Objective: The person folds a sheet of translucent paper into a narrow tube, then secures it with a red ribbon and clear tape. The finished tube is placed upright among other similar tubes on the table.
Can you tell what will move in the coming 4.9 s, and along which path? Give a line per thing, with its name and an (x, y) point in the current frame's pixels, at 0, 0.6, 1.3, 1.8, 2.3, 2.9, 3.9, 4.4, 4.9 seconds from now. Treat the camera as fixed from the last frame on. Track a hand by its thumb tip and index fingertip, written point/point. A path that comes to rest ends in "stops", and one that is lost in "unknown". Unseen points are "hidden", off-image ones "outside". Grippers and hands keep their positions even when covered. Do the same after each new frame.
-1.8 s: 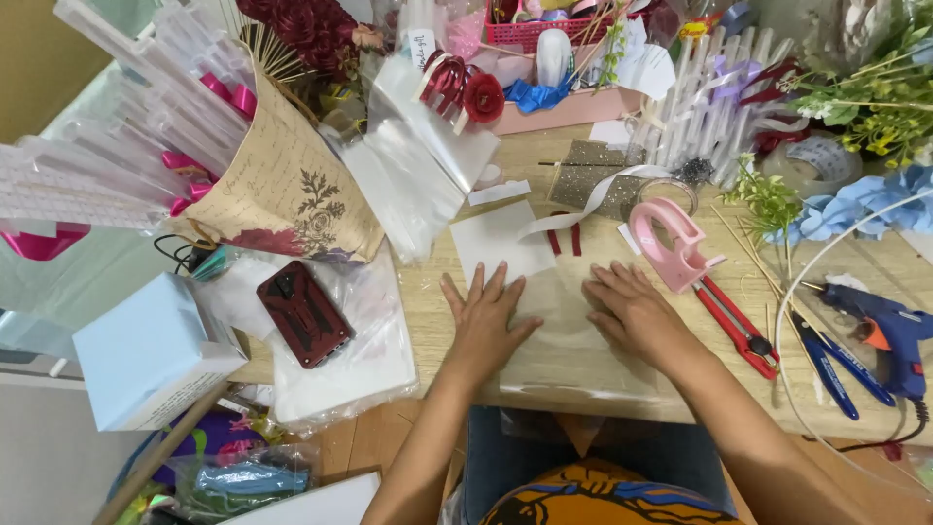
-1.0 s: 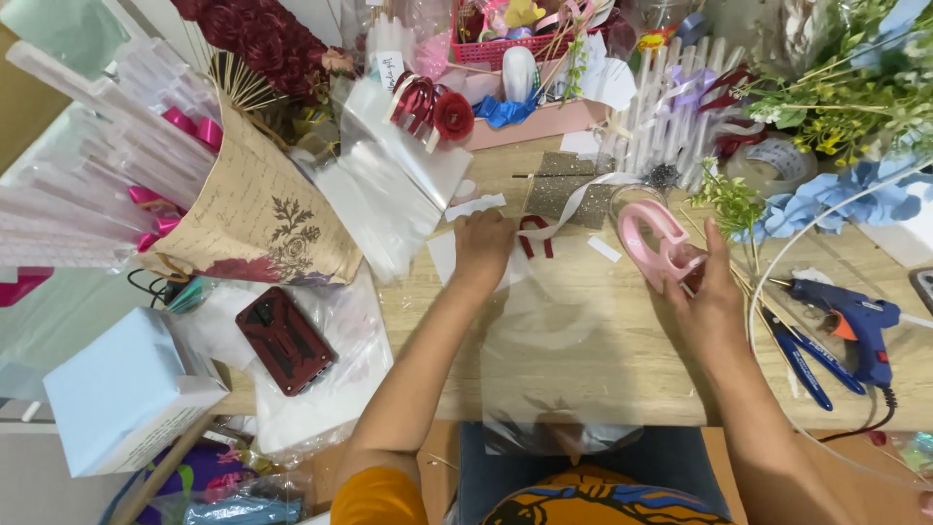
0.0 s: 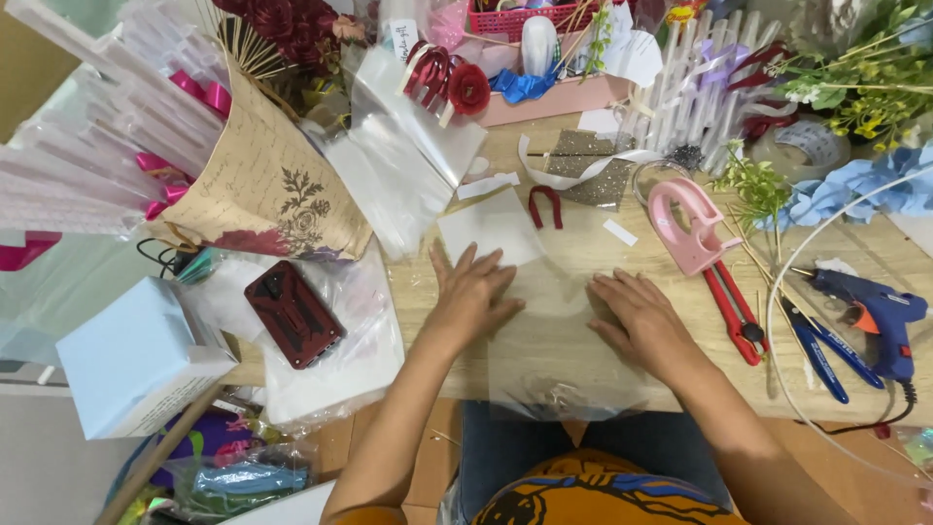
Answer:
clear plastic sheet: (561, 324) (560, 315) (558, 303) (556, 305) (557, 302) stops
left hand: (520, 305)/(516, 273) (544, 410)/(550, 384) (529, 391)/(529, 382) (513, 384)/(516, 377) (513, 389)/(515, 382) (518, 386)/(518, 385) (518, 378)/(513, 380) (531, 388)/(538, 384) (536, 383)/(538, 386)
right hand: (591, 323)/(588, 283) (614, 407)/(603, 377) (641, 381)/(633, 377) (628, 367)/(628, 367) (635, 379)/(624, 369) (641, 374)/(635, 370) (630, 366)/(643, 367) (624, 373)/(610, 368) (615, 370)/(607, 364)

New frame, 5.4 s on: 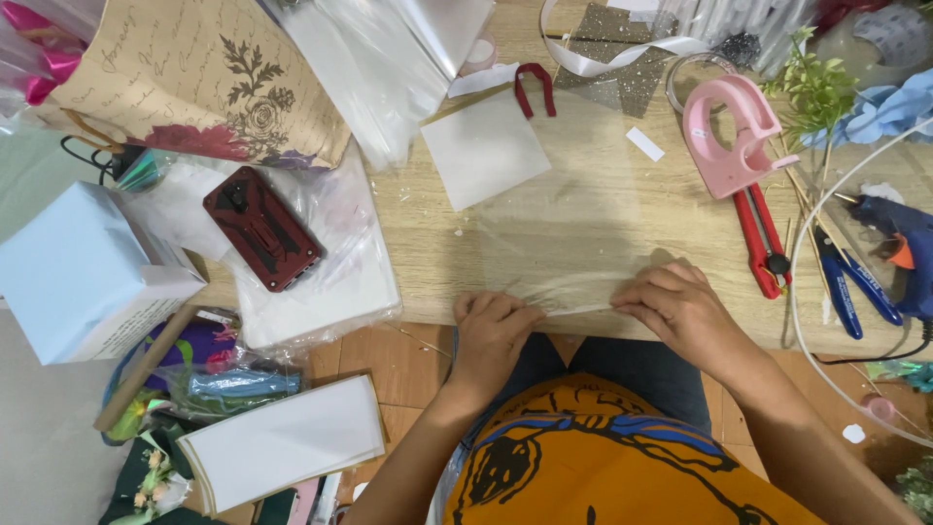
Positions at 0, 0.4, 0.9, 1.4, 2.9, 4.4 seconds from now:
right hand: (621, 303)/(614, 300) (620, 304)/(616, 302) (619, 304)/(616, 298) (626, 305)/(620, 300) (623, 302)/(617, 299) (600, 312)/(592, 302)

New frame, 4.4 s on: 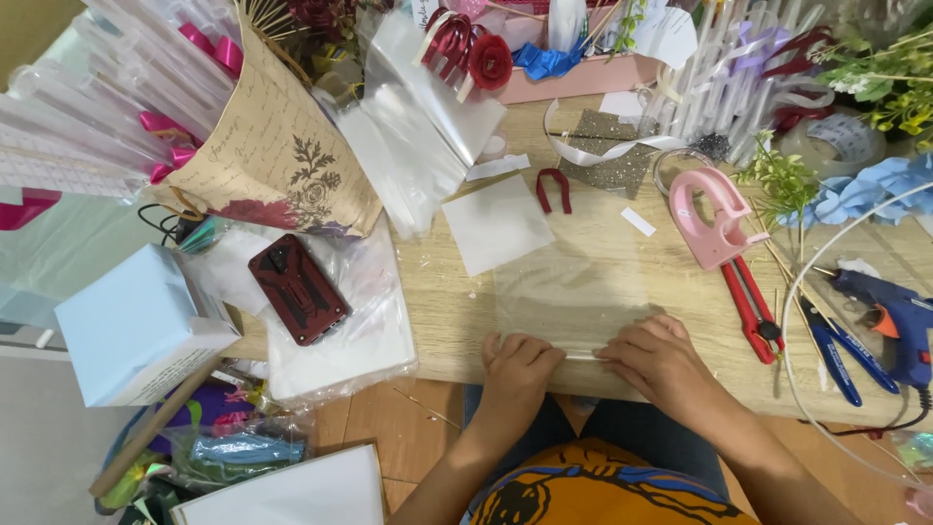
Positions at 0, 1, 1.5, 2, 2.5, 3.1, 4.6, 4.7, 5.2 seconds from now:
clear plastic sheet: (569, 289) (571, 291) (567, 289) (564, 286) (566, 286) (569, 282) (565, 257) stops
left hand: (549, 359)/(560, 359) (556, 357)/(557, 364) (556, 357)/(558, 361) (559, 345)/(556, 347) (554, 349)/(551, 353) (560, 331)/(551, 336) (545, 301)/(554, 300) (550, 302)/(556, 295) (551, 295)/(555, 285)
right hand: (605, 367)/(598, 358) (646, 383)/(661, 327) (635, 371)/(634, 338) (611, 347)/(609, 341) (604, 349)/(606, 341) (598, 347)/(600, 327) (592, 306)/(587, 295) (592, 300)/(586, 293) (586, 293)/(582, 286)

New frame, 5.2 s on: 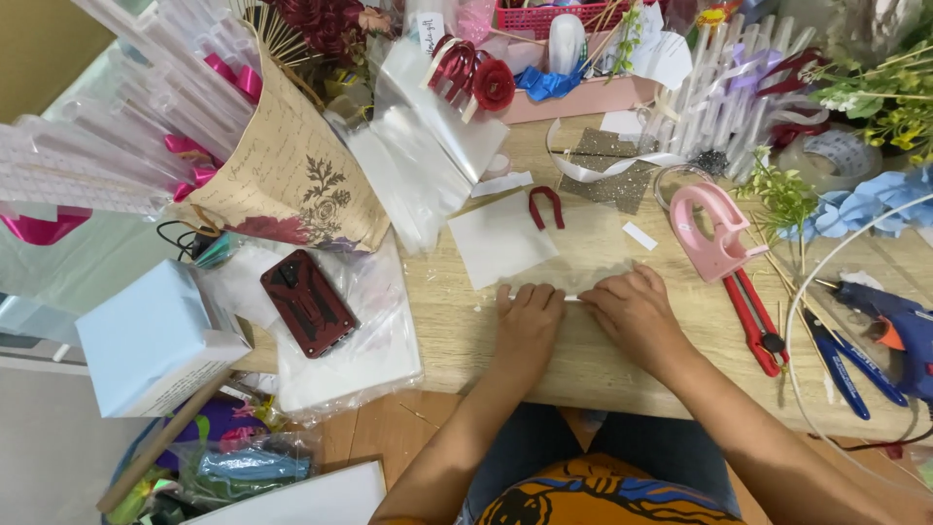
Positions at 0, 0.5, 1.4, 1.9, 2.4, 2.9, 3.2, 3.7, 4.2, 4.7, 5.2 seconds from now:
clear plastic sheet: (569, 265) (570, 259) (566, 252) (565, 245) (566, 245) (574, 280) (575, 286) (569, 299) (568, 339) (581, 340) (579, 335)
left hand: (556, 308)/(560, 298) (575, 316)/(563, 286) (572, 305)/(558, 274) (567, 288)/(555, 259) (547, 268)/(555, 257) (558, 320)/(565, 299) (560, 312)/(564, 308) (577, 328)/(563, 306) (550, 302)/(552, 272) (566, 353)/(560, 320) (527, 317)/(506, 279)
right hand: (590, 306)/(586, 299) (588, 307)/(578, 291) (583, 288)/(579, 273) (580, 277)/(575, 263) (585, 263)/(577, 256) (602, 330)/(591, 320) (595, 321)/(587, 304) (588, 335)/(575, 317) (591, 361)/(585, 328) (587, 311)/(586, 273) (603, 290)/(614, 251)

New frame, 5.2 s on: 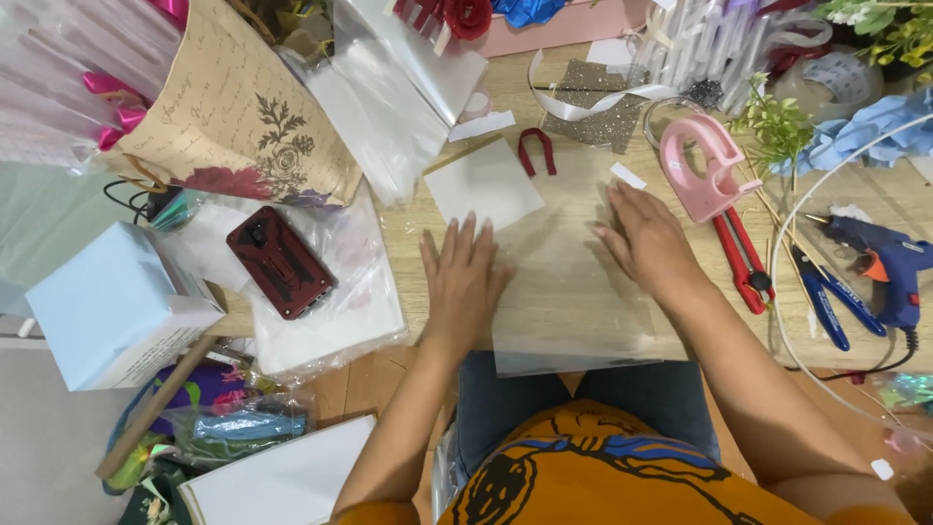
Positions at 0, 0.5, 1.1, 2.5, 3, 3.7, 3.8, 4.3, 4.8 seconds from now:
clear plastic sheet: (569, 280) (560, 262) (567, 229) (570, 202) (572, 204) stops
left hand: (514, 264)/(490, 225) (500, 215)/(496, 186) (490, 183)/(465, 136) (544, 278)/(548, 274) (537, 279)/(547, 280) (532, 285)/(539, 280) (531, 285)/(537, 278) (531, 277)/(531, 277) (528, 277)/(527, 281)
right hand: (593, 231)/(604, 190) (590, 189)/(597, 141) (619, 140)/(622, 104) (635, 264)/(626, 259) (638, 271)/(631, 266) (646, 271)/(633, 264) (646, 270)/(636, 264) (643, 272)/(640, 269) (641, 270)/(646, 272)

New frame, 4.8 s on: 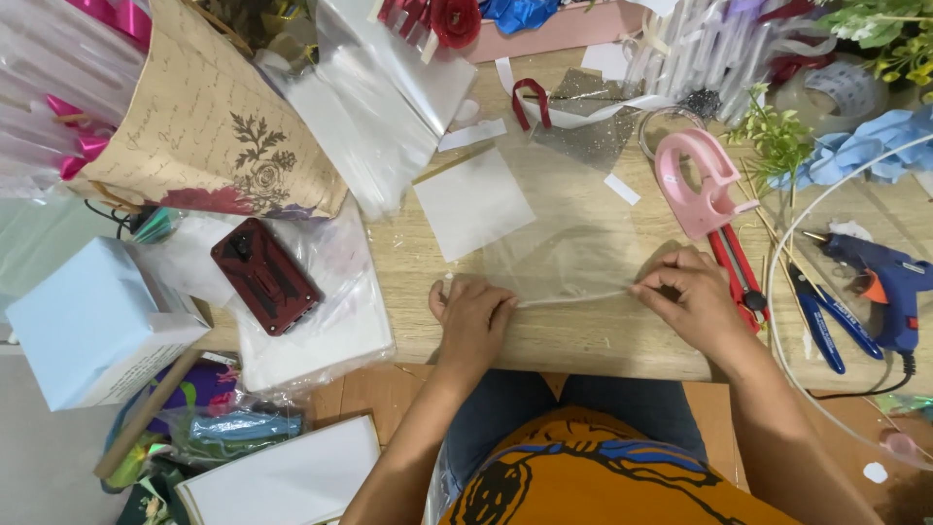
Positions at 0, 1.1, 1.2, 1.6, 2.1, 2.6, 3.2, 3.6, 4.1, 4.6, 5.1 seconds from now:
clear plastic sheet: (558, 230) (554, 233) (554, 234) (555, 232) (557, 239) (558, 235) (562, 241) (562, 253) stops
left hand: (514, 299)/(513, 302) (529, 312)/(535, 312) (529, 306)/(537, 309) (534, 314)/(537, 314) (532, 313)/(535, 313) (537, 308)/(536, 306) (543, 314)/(545, 317) (550, 317)/(546, 321) (543, 317)/(544, 321) (545, 320)/(552, 319) (556, 316)/(561, 313)
right hand: (630, 293)/(634, 295) (613, 304)/(609, 301) (612, 301)/(610, 299) (608, 296)/(607, 292) (606, 309)/(607, 299) (607, 306)/(608, 293) (605, 307)/(601, 296) (608, 318)/(602, 309) (602, 324)/(598, 314) (596, 329)/(595, 312) (591, 316)/(591, 302)

